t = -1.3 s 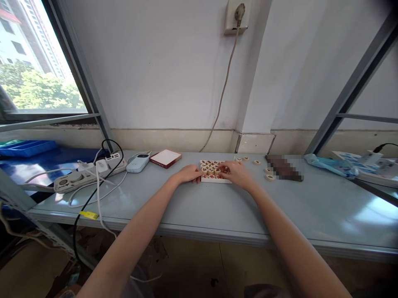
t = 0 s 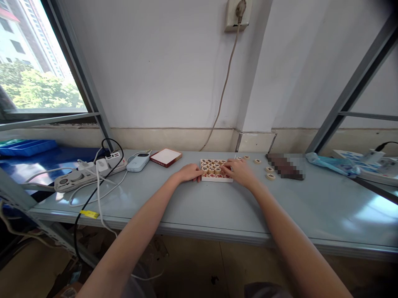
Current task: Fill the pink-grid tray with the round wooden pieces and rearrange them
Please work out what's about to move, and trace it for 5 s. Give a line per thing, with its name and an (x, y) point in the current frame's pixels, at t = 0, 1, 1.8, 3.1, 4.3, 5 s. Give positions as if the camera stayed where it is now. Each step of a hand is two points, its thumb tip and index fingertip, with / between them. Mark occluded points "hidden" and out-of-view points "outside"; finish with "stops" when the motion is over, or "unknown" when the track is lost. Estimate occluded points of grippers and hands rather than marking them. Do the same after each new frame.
round wooden chess piece: (239, 158) (239, 158) (239, 158) (237, 161) (226, 166) (226, 166)
right hand: (222, 165)/(225, 175) (221, 166)/(226, 177) (220, 166)/(226, 178) (236, 165)/(237, 162) (227, 172)/(225, 169) (227, 171)/(225, 170)

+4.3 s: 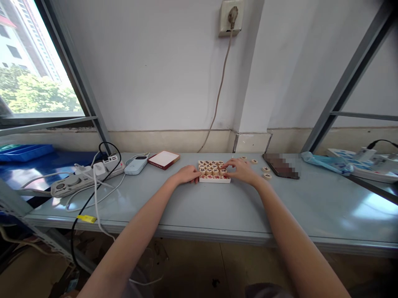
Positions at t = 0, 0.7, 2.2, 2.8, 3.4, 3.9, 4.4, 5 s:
round wooden chess piece: (266, 169) (266, 169) (231, 173) (214, 171) (209, 174) (209, 173) (209, 173) hidden
round wooden chess piece: (267, 175) (267, 175) (267, 175) (267, 175) (267, 175) (254, 173) (245, 172) (216, 172)
right hand: (224, 173)/(222, 170) (224, 172)/(222, 170) (235, 179)/(229, 173) (213, 173)/(212, 168) (209, 176)/(209, 178) (244, 162)/(245, 162) (242, 172)/(244, 171) (214, 173)/(215, 171)

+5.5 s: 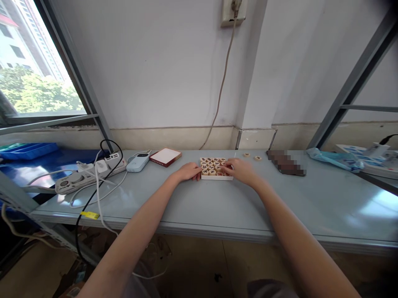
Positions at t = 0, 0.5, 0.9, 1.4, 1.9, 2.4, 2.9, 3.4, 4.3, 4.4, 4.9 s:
round wooden chess piece: (246, 155) (246, 155) (246, 155) (246, 155) (245, 155) (244, 156) (225, 163) (220, 169) hidden hidden hidden
round wooden chess piece: (257, 158) (257, 158) (257, 158) (257, 158) (257, 158) (257, 158) (257, 158) (257, 158) (251, 161) (247, 163) (228, 170)
right hand: (221, 166)/(225, 174) (221, 166)/(226, 175) (221, 168)/(224, 175) (222, 167)/(226, 176) (240, 158)/(238, 156) (244, 159)/(243, 158) (226, 163)/(226, 161) (220, 175)/(218, 171) (250, 161)/(250, 161) (246, 163)/(246, 163) (230, 174)/(227, 169)

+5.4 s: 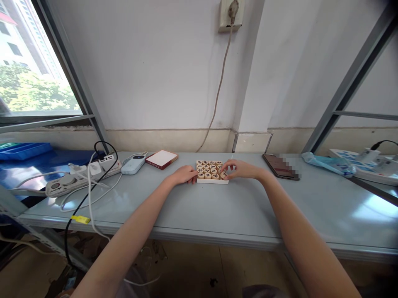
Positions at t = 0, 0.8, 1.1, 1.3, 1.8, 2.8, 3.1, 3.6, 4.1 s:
red and yellow box lid: (162, 159) (162, 159) (161, 158) (163, 156) (209, 148) (212, 167) (212, 168) (211, 173) (211, 172)
left hand: (197, 174)/(193, 184) (196, 172)/(194, 182) (176, 162)/(173, 155) (172, 160)/(173, 160) (194, 153)/(197, 154) (198, 162)/(199, 172) (198, 163)/(197, 173) (201, 168)/(197, 173) (199, 167)/(197, 172)
right hand: (225, 179)/(220, 174) (224, 177)/(219, 171) (223, 170)/(220, 169) (225, 160)/(223, 162) (229, 149)/(224, 157) unknown

